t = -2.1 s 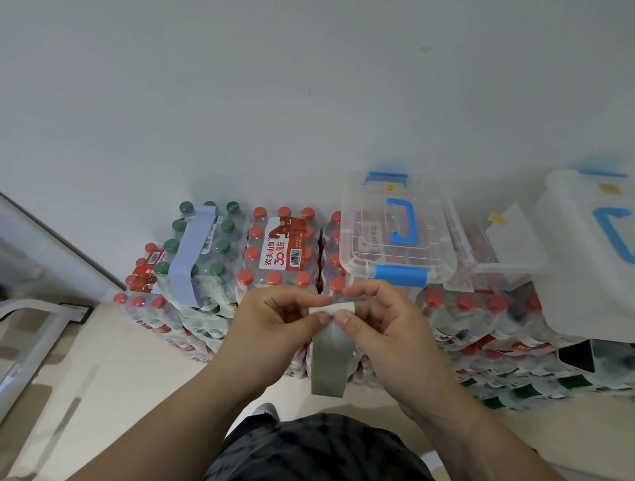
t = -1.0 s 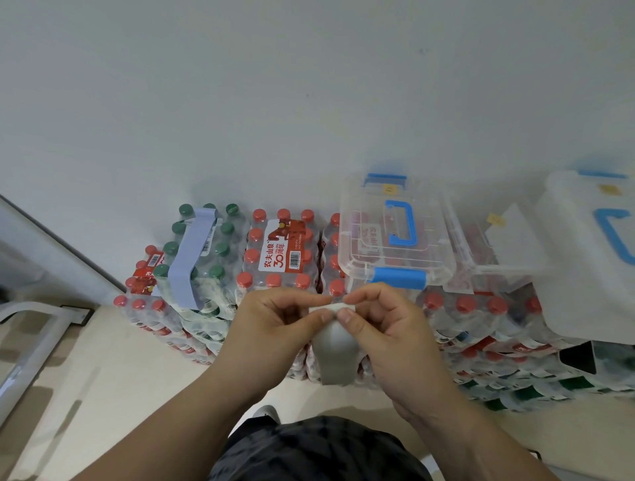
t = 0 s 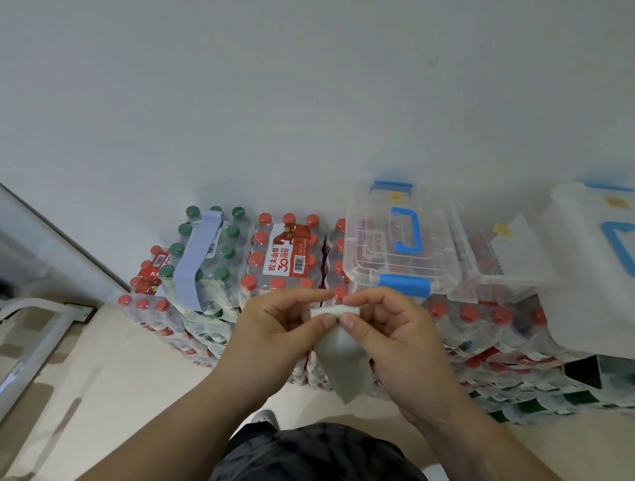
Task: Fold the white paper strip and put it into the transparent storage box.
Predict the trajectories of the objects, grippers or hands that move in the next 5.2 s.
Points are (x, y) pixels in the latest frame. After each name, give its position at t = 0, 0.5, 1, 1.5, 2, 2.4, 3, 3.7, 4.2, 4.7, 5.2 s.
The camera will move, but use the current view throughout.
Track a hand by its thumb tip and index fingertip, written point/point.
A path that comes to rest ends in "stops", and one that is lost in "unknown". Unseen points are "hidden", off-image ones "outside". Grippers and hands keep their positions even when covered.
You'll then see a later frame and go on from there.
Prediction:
white paper strip: (341, 347) (341, 343) (346, 339) (351, 338) (356, 347) (354, 330) (362, 329) (367, 331) (373, 329) (337, 328) (311, 341)
left hand: (331, 315)/(337, 295) (332, 318)/(339, 299) (339, 316)/(346, 296) (342, 321)/(346, 304) (346, 310)/(344, 275) (341, 310)/(347, 290) (348, 319)/(352, 293) (361, 311)/(365, 285) (357, 313)/(367, 290) (331, 308)/(336, 285) (301, 312)/(309, 301)
right hand: (341, 317)/(341, 307) (342, 318)/(344, 307) (351, 315)/(353, 304) (360, 318)/(355, 296) (360, 313)/(361, 292) (365, 309)/(366, 288) (374, 307)/(378, 301) (380, 296)/(379, 290) (376, 299)/(378, 293) (355, 295)/(353, 302) (323, 314)/(330, 326)

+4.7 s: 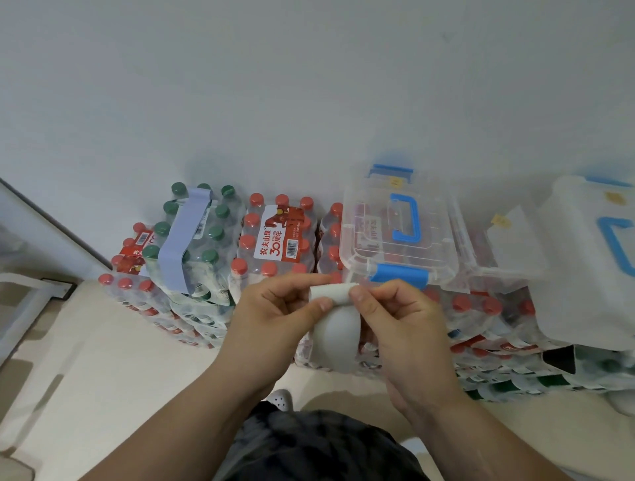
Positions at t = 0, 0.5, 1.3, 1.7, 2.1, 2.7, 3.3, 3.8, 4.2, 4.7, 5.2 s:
white paper strip: (335, 322) (307, 334) (283, 349) (302, 346) (299, 342) (304, 333) (308, 332) (311, 330) (311, 323) (311, 314) (328, 330)
left hand: (330, 300)/(336, 277) (298, 304)/(305, 291) (281, 327)/(281, 312) (299, 323)/(301, 311) (297, 325)/(299, 304) (297, 315)/(298, 300) (305, 319)/(304, 304) (308, 318)/(310, 309) (310, 328)/(307, 314) (316, 322)/(312, 310) (333, 362)/(338, 300)
right hand: (356, 288)/(352, 295) (320, 305)/(327, 319) (296, 323)/(305, 335) (316, 316)/(321, 332) (314, 312)/(320, 335) (323, 308)/(325, 311) (326, 317)/(327, 306) (325, 323)/(329, 300) (326, 319)/(324, 301) (328, 314)/(334, 306) (329, 310)/(343, 287)

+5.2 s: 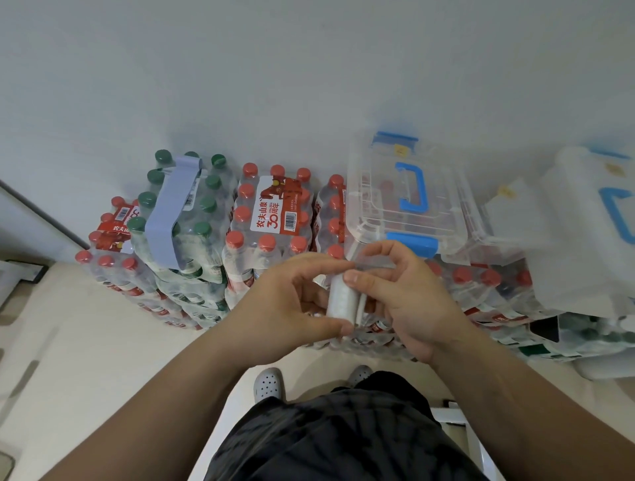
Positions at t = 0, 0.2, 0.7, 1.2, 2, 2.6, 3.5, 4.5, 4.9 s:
white paper strip: (343, 299) (343, 300) (335, 288) (339, 288) (339, 284) (368, 263) (537, 248) (516, 246) (514, 239)
left hand: (351, 330)/(354, 267) (348, 325)/(349, 273) (345, 316)/(338, 264) (343, 320)/(342, 269) (341, 315)/(342, 258) (381, 289)/(385, 238) (498, 230)/(507, 209) (487, 238)/(489, 232) (473, 228)/(479, 220)
right hand: (344, 278)/(356, 254) (342, 275)/(354, 251) (345, 286)/(349, 259) (355, 286)/(354, 264) (356, 278)/(358, 259) (365, 261)/(369, 251) (537, 241)/(541, 243) (522, 242)/(520, 239) (520, 240)/(518, 234)

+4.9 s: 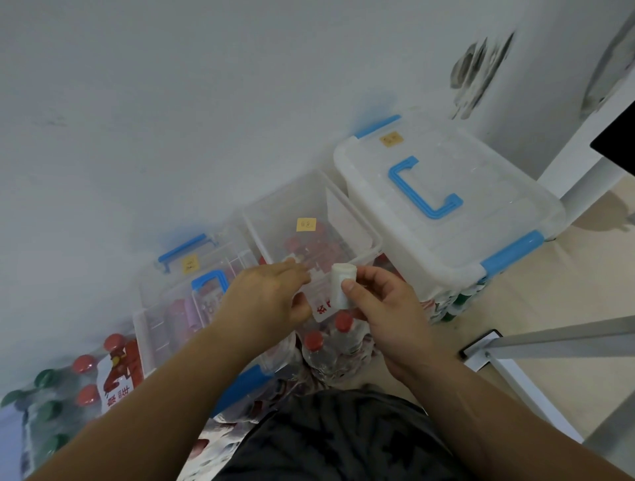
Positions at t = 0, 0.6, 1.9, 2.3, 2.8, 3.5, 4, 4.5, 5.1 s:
white paper strip: (342, 284) (346, 282) (344, 281) (338, 280) (339, 277) (327, 287) (275, 311) (281, 247) (296, 237)
clear box lid with yellow sticker: (309, 227) (311, 222) (308, 218) (307, 221) (293, 194) (213, 257) (183, 302) (197, 293) (206, 296)
left hand: (298, 302)/(302, 285) (296, 287)/(302, 268) (304, 255)/(298, 257) (308, 260)/(301, 261) (266, 206)/(264, 209) (174, 310)/(175, 292) (172, 394)/(171, 376) (215, 294)/(203, 248) (283, 273)/(249, 207)
right hand: (346, 283)/(344, 274) (347, 279)/(345, 270) (349, 280)/(342, 270) (337, 269)/(339, 267) (338, 267)/(341, 269) (319, 281)/(327, 277) (261, 309)/(270, 302) (271, 239)/(276, 235) (281, 238)/(295, 237)

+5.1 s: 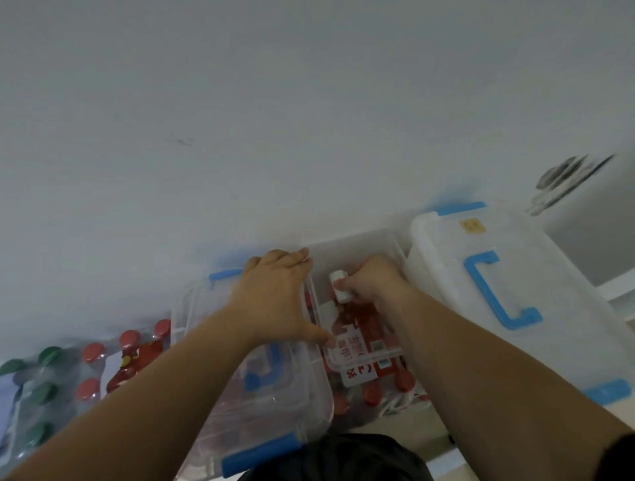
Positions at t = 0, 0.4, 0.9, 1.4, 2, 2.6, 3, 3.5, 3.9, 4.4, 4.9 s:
white paper strip: (340, 286) (326, 291) (326, 292) hidden hidden hidden hidden (329, 306) stops
clear box lid with yellow sticker: (248, 332) (249, 338) (248, 337) (241, 332) (238, 340) (297, 315) (354, 291) (368, 288) (367, 293) (363, 299) (358, 300)
left hand: (338, 338)/(312, 251) (340, 337)/(314, 252) (340, 336)/(314, 251) (261, 327)/(228, 256) (199, 446)/(198, 326) (253, 445)/(260, 315) (344, 352)/(331, 284) (346, 326)/(335, 285) (354, 346)/(328, 256) (349, 353)/(324, 254) (344, 354)/(320, 256)
right hand: (329, 285)/(342, 287) (319, 292)/(332, 295) (321, 289)/(335, 297) (302, 268)/(309, 271) (254, 345)/(291, 310) (306, 308)/(354, 268) (347, 290)/(387, 265) (347, 295)/(378, 260) (346, 301)/(372, 259) (340, 316)/(369, 270) (330, 301)/(353, 251)

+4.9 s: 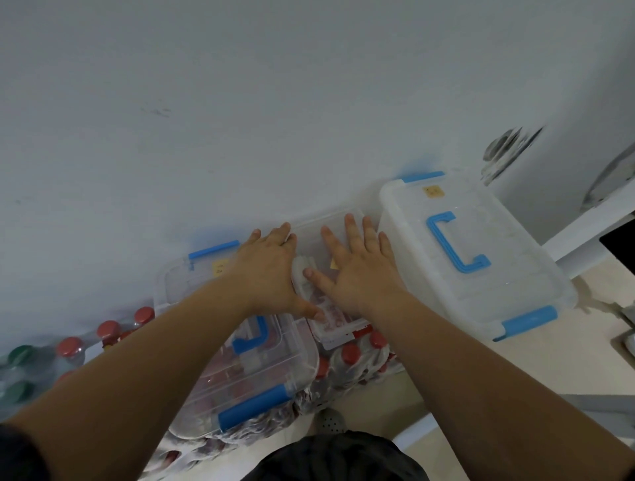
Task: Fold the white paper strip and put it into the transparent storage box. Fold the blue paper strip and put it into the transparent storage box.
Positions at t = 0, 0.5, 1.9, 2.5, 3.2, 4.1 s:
clear box lid with yellow sticker: (335, 265) (339, 261) hidden hidden hidden (223, 415)
left hand: (326, 312)/(296, 229) (329, 305)/(295, 222) outside outside outside outside
right hand: (310, 267)/(328, 222) (313, 255)/(330, 218) outside outside outside outside

